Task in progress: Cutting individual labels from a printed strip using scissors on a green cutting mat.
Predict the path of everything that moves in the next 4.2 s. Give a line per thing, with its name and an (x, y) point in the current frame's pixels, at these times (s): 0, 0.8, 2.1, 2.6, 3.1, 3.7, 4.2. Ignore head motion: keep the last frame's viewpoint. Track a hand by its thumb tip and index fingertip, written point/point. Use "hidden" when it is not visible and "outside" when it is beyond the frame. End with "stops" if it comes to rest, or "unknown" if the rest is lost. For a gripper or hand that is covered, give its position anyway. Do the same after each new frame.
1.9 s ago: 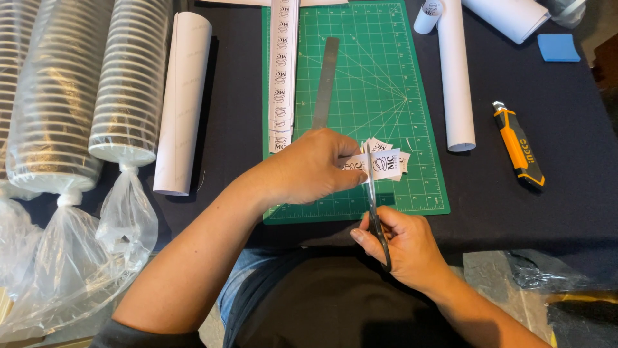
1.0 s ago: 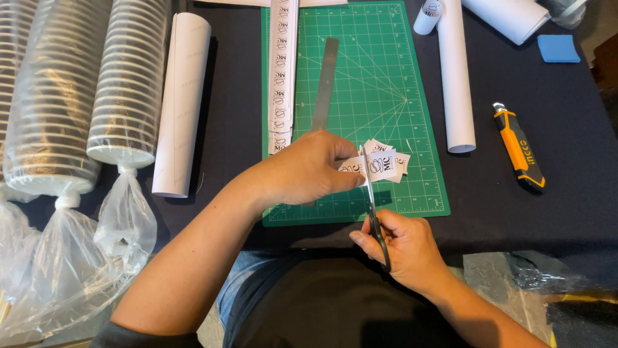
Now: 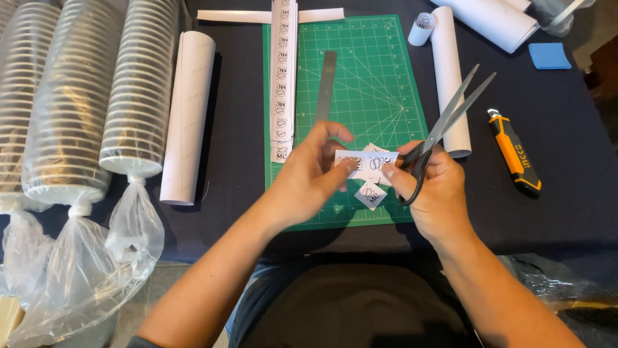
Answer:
black-handled scissors: (430, 143) (383, 220) (371, 209) (371, 209) (372, 208) (370, 207) (390, 191)
short piece of printed label strip: (361, 164) (345, 160) (350, 175) (348, 175) stops
left hand: (350, 169)/(350, 143) (352, 170)/(354, 149) (356, 187)/(358, 162) (356, 186)/(358, 163) (357, 186)/(359, 162) (356, 186)/(356, 162) (350, 178)/(355, 163)
right hand: (383, 169)/(400, 152) (365, 254)/(368, 247) (356, 242)/(362, 239) (354, 239)/(363, 242) (355, 239)/(364, 241) (355, 237)/(366, 242) (364, 226)/(368, 221)

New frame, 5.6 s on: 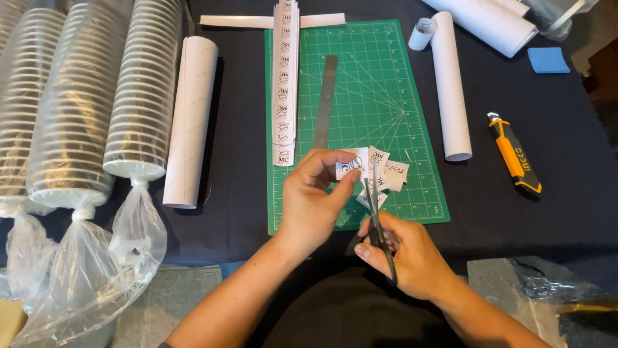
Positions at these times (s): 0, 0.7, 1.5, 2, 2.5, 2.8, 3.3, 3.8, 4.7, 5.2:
black-handled scissors: (375, 218) (373, 209) (373, 206) (373, 206) (373, 207) (373, 207) (372, 208) (372, 208) (422, 187) (436, 185)
short piece of printed label strip: (351, 164) (355, 169) (355, 169) (355, 169) (355, 170) (355, 171) (353, 173) (353, 174) (324, 154) (322, 157)
left hand: (357, 172)/(355, 160) (362, 178)/(358, 165) (363, 177)/(358, 164) (363, 177)/(358, 166) (362, 180)/(358, 167) (361, 179)/(357, 168) (355, 175)/(358, 166) (355, 175)/(356, 167) (332, 165)/(336, 156) (348, 217)/(343, 207)
right hand: (357, 249)/(363, 241) (354, 239)/(361, 235) (355, 236)/(363, 235) (354, 236)/(363, 236) (354, 236)/(364, 237) (354, 235)/(366, 239) (354, 237)/(365, 240) (353, 236)/(364, 240) (402, 209)/(398, 210) (408, 209)/(405, 202)

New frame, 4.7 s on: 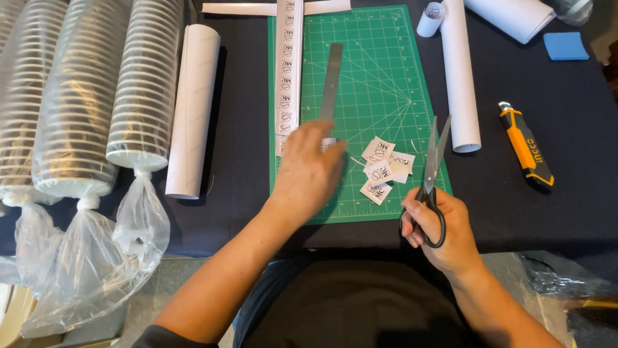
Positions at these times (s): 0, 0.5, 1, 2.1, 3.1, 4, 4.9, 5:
black-handled scissors: (429, 180) (443, 178) (422, 94) (523, 153) (449, 65) (410, 85) (469, 64) (467, 81)
pile of cut MC labels: (385, 167) (385, 167) (377, 114) (397, 112) stops
single cut MC label: hidden hidden hidden (427, 134) (430, 103) (403, 111) (391, 100) (389, 99)
left hand: (336, 156)/(340, 147) (351, 210)/(347, 200) (358, 237)/(348, 234) (360, 242)/(350, 248) (404, 257)/(412, 255) outside (380, 108)/(383, 108) (386, 109)/(386, 109)
right hand: (407, 202)/(403, 203) (413, 202)/(410, 195) (392, 108)/(387, 103) (471, 169)/(477, 157) (442, 103)/(458, 80) (414, 109)/(426, 95) (405, 105)/(427, 86) (406, 108)/(424, 97)

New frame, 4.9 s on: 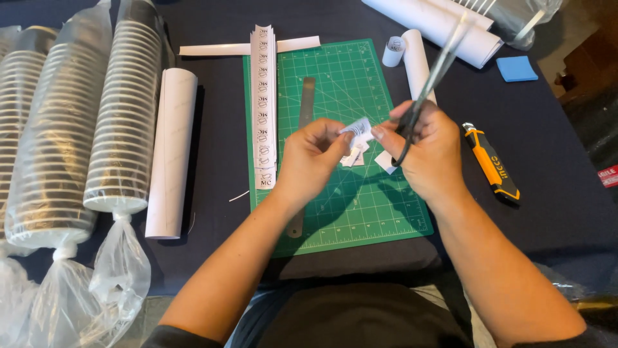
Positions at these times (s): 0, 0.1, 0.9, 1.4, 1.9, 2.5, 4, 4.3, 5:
black-handled scissors: (425, 95) (425, 109) (440, 126) (421, 124) (368, 127) (403, 92) (397, 89) (397, 86) (392, 78)
single cut MC label: (358, 130) (356, 129) (364, 158) (342, 149) (341, 153) hidden hidden hidden hidden
curled white cut label: (385, 161) (385, 161) (385, 161) (385, 161) (379, 141) (373, 118) (375, 120) (374, 120) hidden
left hand: (349, 138)/(352, 137) (355, 138)/(356, 138) (359, 170)/(360, 173) (335, 148)/(336, 158) (338, 165)/(336, 144) (306, 182)/(302, 167) unknown
right hand: (372, 133)/(391, 115) (373, 137)/(390, 125) (382, 144)/(399, 137) (396, 154)/(409, 143) (376, 161)/(381, 140) (376, 111)/(386, 96) (379, 114)/(387, 93) (383, 116)/(389, 95) (377, 116)/(387, 95)

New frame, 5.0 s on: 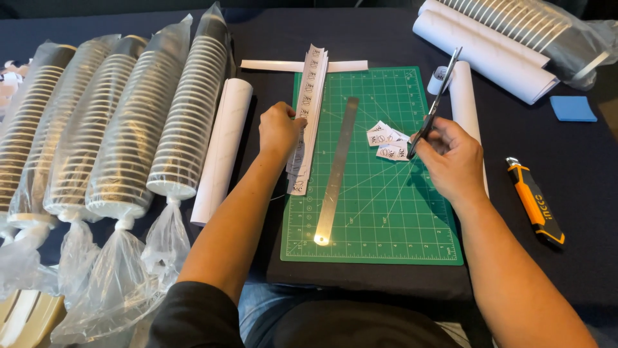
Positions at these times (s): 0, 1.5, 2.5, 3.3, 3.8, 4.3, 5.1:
black-handled scissors: (435, 106) (425, 112) (422, 113) (441, 109) (470, 128) (431, 217) (410, 264)
long printed MC label strip: (307, 116) (308, 120) (325, 128) (320, 134) stops
long printed MC label strip: hidden hidden (308, 110) (324, 111) (356, 179) (310, 216) (310, 222)
left hand: (306, 124)/(293, 116) (320, 117)/(298, 112) (311, 137)/(308, 138) (311, 120)/(308, 121) (332, 208)/(324, 195) (385, 199)/(375, 204) (384, 210)/(370, 222)
right hand: (415, 140)/(428, 121) (412, 147)/(426, 124) (410, 146)/(425, 123) (414, 135)/(423, 122) (426, 149)/(440, 139) (406, 241)/(409, 231) (392, 291)/(393, 273)

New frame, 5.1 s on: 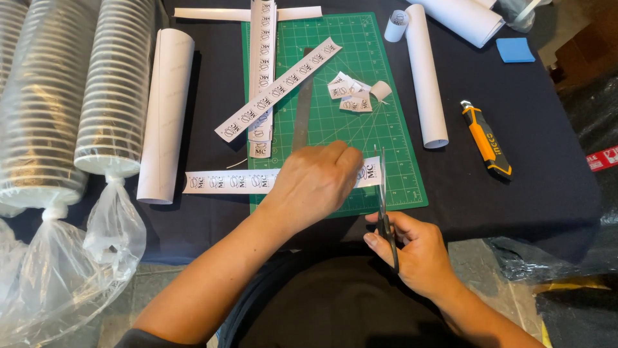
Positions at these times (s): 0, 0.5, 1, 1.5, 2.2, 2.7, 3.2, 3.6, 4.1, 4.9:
black-handled scissors: (382, 211) (381, 210) (380, 210) (381, 211) (381, 210) (381, 209) (381, 209) (381, 210) (383, 209) (401, 175)
long printed MC label strip: (280, 180) (281, 180) (281, 180) (281, 179) (282, 178) (281, 178) (281, 178) (281, 178) (281, 179) (292, 172)
left hand: (355, 158)/(342, 172) (357, 158)/(346, 170) (358, 159)/(351, 162) (360, 163)/(367, 148) (362, 163)/(369, 147) (362, 164)/(368, 147) (362, 165)/(367, 149) (361, 165)/(367, 150) (361, 167)/(366, 151) (338, 157)/(334, 163)
right hand: (367, 238)/(367, 222) (367, 240)/(366, 222) (366, 241)/(365, 223) (366, 242)/(365, 223) (365, 240)/(366, 223) (365, 239)/(366, 224) (364, 238)/(366, 224) (365, 238)/(367, 225) (366, 238)/(369, 225) (375, 200)/(373, 187)

